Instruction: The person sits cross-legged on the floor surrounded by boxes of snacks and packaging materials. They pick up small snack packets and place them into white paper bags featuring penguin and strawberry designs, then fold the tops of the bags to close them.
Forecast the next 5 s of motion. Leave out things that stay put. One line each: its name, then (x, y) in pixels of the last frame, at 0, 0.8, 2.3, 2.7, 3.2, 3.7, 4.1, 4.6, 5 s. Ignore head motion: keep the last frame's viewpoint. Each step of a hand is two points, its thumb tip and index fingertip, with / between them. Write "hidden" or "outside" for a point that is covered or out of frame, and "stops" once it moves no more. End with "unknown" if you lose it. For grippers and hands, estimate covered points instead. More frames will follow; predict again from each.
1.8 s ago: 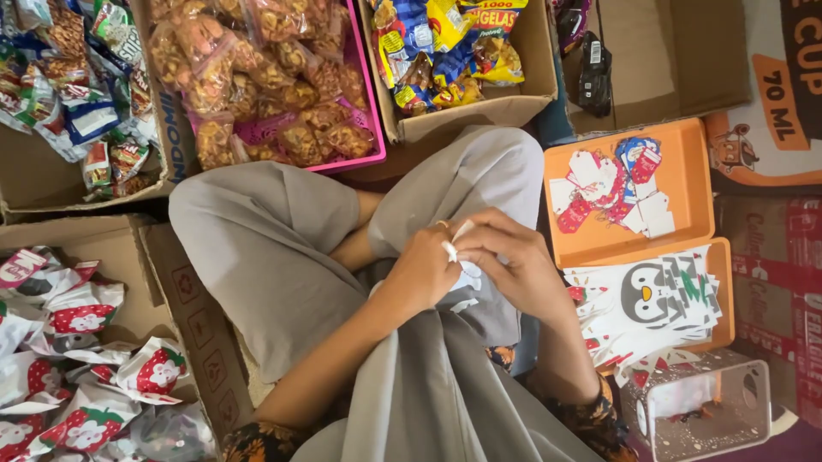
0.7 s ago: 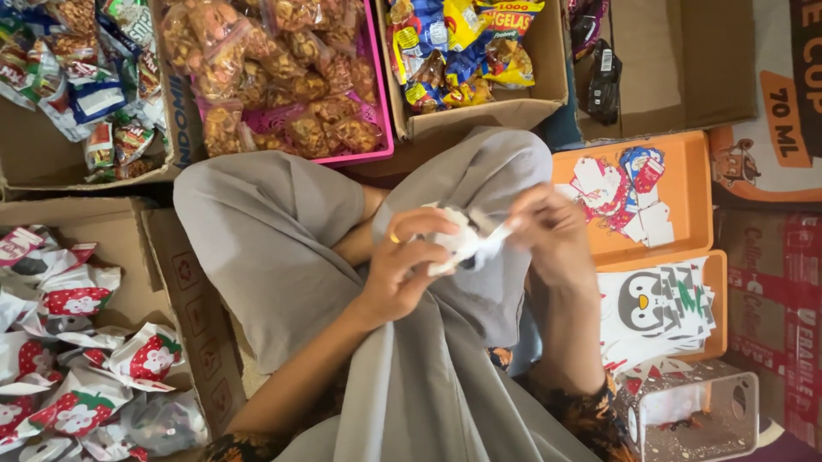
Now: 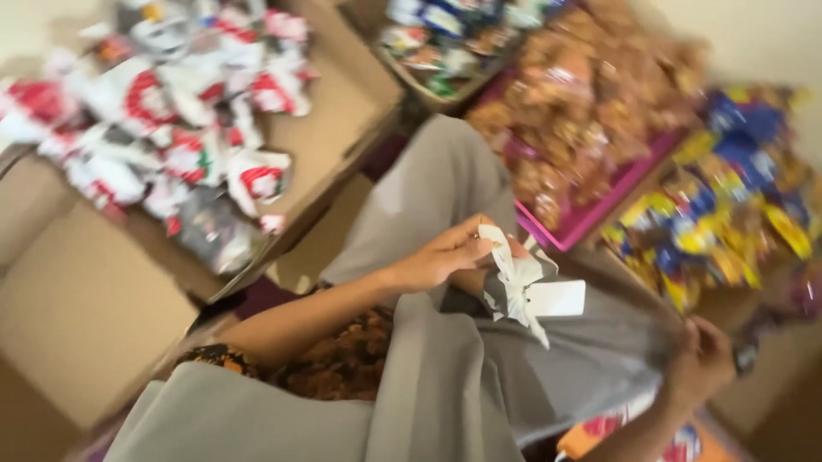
knotted penguin bag with white tag: (516, 285) (364, 93) hidden hidden hidden hidden hidden hidden (205, 198)
white penguin gift bag: outside outside outside outside outside (658, 415) (648, 378) stops
left hand: (486, 245)/(490, 254) (352, 45)/(343, 30) (473, 122)/(440, 114) (472, 121)/(438, 114) (503, 187)/(506, 173) (597, 420)/(626, 352) (573, 368)/(608, 364) (587, 370)/(602, 367) (582, 364)/(597, 370)
right hand: (691, 323)/(697, 317) outside outside outside outside (697, 408)/(707, 412) (587, 377)/(608, 382) (601, 404)/(620, 398) (586, 397)/(610, 405)

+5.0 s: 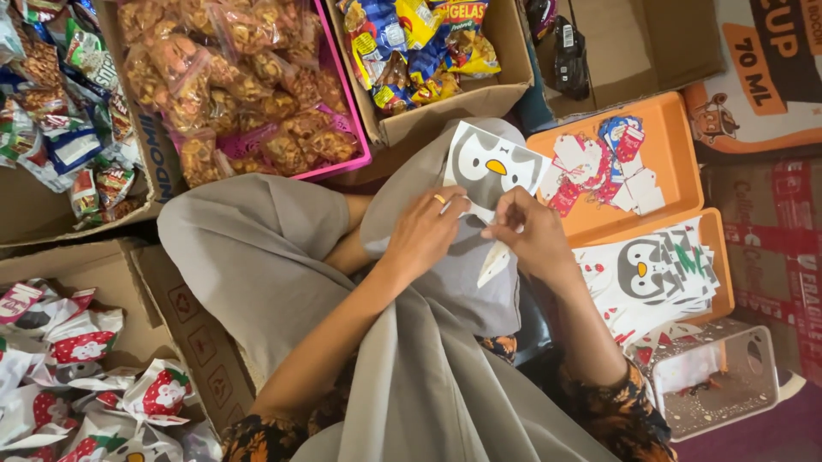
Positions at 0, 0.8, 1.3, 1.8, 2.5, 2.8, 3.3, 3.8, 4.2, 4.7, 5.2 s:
white penguin gift bag: (493, 173) (458, 152) (438, 150) (423, 145) (380, 139) (386, 144) (313, 166) (256, 142) (266, 135) (254, 165) (239, 213)
clear packet of brown crackers: hidden hidden hidden hidden hidden hidden hidden (259, 43) (265, 42) (292, 164) hidden
left hand: (455, 218)/(464, 210) (438, 204)/(473, 181) (426, 192)/(457, 168) (401, 196)/(410, 173) (385, 156)/(387, 155) (365, 155)/(349, 166) (299, 195)/(292, 165) (216, 174)/(204, 140) (225, 160)/(217, 127) (266, 183)/(250, 137) (249, 250)/(219, 206)
right hand: (482, 234)/(498, 220) (507, 187)/(488, 183) (490, 183)/(474, 178) (436, 164)/(441, 164) (405, 169)/(399, 159) (421, 153)/(433, 153) (335, 165)/(330, 158) (254, 47)/(231, 12) (289, 62)/(257, 21) (290, 169)/(277, 143) (261, 225)/(254, 212)

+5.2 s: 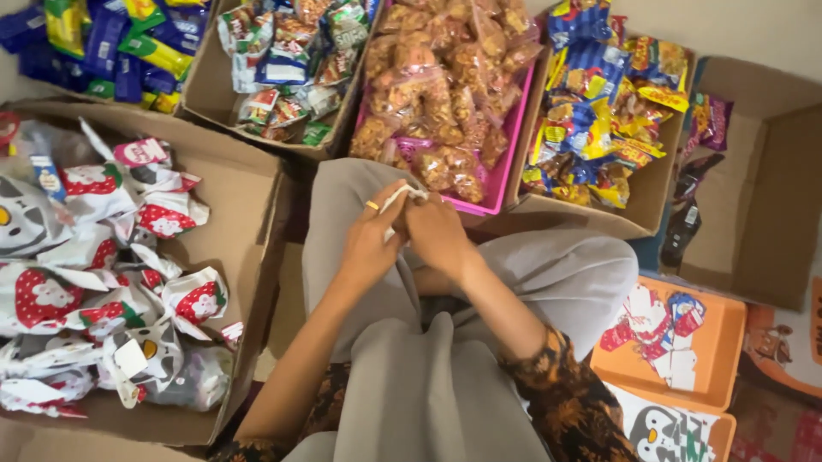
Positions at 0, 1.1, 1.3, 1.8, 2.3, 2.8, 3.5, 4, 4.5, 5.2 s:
white penguin gift bag: (402, 201) (280, 82) (274, 77) (295, 97) (322, 188) (341, 210) (359, 212) (331, 212) (244, 88) (123, 55)
green and orange peanut packet: hidden (284, 110) (285, 109) (211, 151) (346, 189) (366, 210) (384, 211) (317, 153) (251, 96) (131, 55)
left hand: (401, 235)/(408, 190) (264, 97)/(255, 103) (281, 115)/(265, 114) (181, 148)/(204, 136) (320, 202)/(315, 169) (333, 214)/(330, 184) (358, 212)/(370, 196) (333, 236)/(346, 251) (124, 97)/(117, 75) (54, 93)/(63, 80)
right hand: (410, 220)/(408, 206) (316, 96)/(302, 61) (299, 89)/(293, 50) (322, 111)/(319, 75) (357, 213)/(357, 196) (385, 222)/(395, 215) (379, 219)/(383, 206) (388, 198)/(380, 187) (252, 74)/(273, 82) (119, 21)/(155, 41)

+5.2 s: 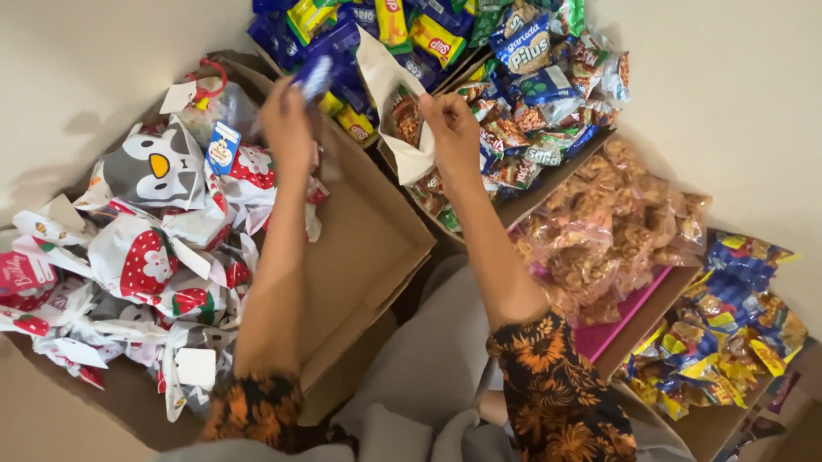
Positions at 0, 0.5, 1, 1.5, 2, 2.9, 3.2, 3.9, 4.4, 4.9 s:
white penguin gift bag: (401, 118) (460, 295) (544, 443) (525, 420) (507, 382) outside outside outside outside outside
blue cookie packet: (312, 80) (493, 273) (567, 402) hidden hidden hidden hidden hidden hidden hidden
left hand: (292, 92)/(303, 78) (450, 285)/(456, 296) (542, 429)/(557, 395) (538, 437)/(557, 405) (517, 408)/(524, 390) outside outside outside outside outside
right hand: (424, 96)/(435, 121) (489, 275)/(489, 253) (567, 411)/(587, 401) (534, 412)/(529, 405) (500, 369)/(522, 356) outside outside outside outside outside

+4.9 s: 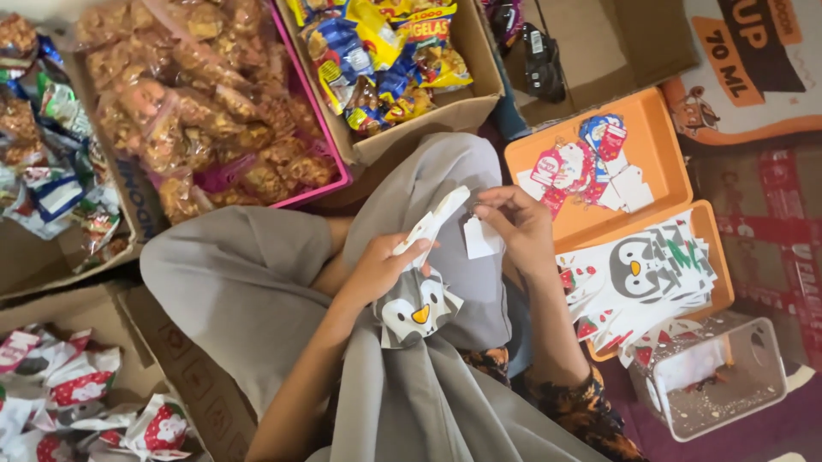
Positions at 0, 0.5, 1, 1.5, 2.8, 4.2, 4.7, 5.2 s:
white penguin gift bag: (417, 303) (429, 299) (418, 297) (420, 290) (428, 249) (425, 192) (239, 281) (112, 402)
red and white gift tag: (483, 236) (463, 268) hidden hidden hidden (419, 173) (171, 276) (59, 420)
left hand: (434, 241)/(434, 259) (443, 246)/(442, 255) (431, 256)/(436, 235) (432, 255)/(432, 247) (413, 246)/(417, 213) (410, 229)/(359, 180) (180, 356)/(145, 327) (106, 424)/(67, 455)
right hand: (475, 209)/(479, 194) (457, 235)/(462, 208) (435, 248)/(457, 235) (447, 240)/(467, 242) (425, 229)/(417, 224) (442, 185)/(442, 175) unknown

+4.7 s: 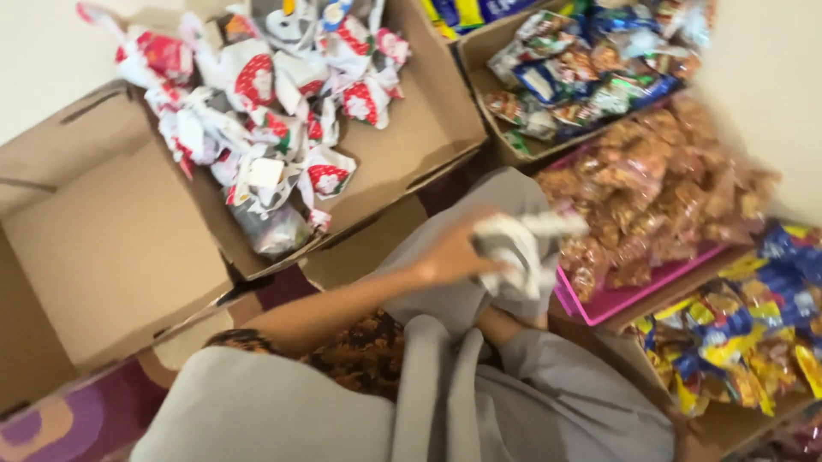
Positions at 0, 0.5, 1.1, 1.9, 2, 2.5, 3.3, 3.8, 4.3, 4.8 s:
white penguin gift bag: (516, 254) (340, 115) (357, 119) stops
red and white gift tag: (555, 226) (339, 85) (341, 124) stops
left hand: (523, 268)/(511, 210) (343, 129)/(319, 104) (392, 124)/(358, 95) (556, 202)/(543, 183) (558, 201)/(542, 180) (557, 204)/(544, 179) (638, 430)/(657, 437) (627, 449)/(659, 461) (625, 449)/(655, 454) outside

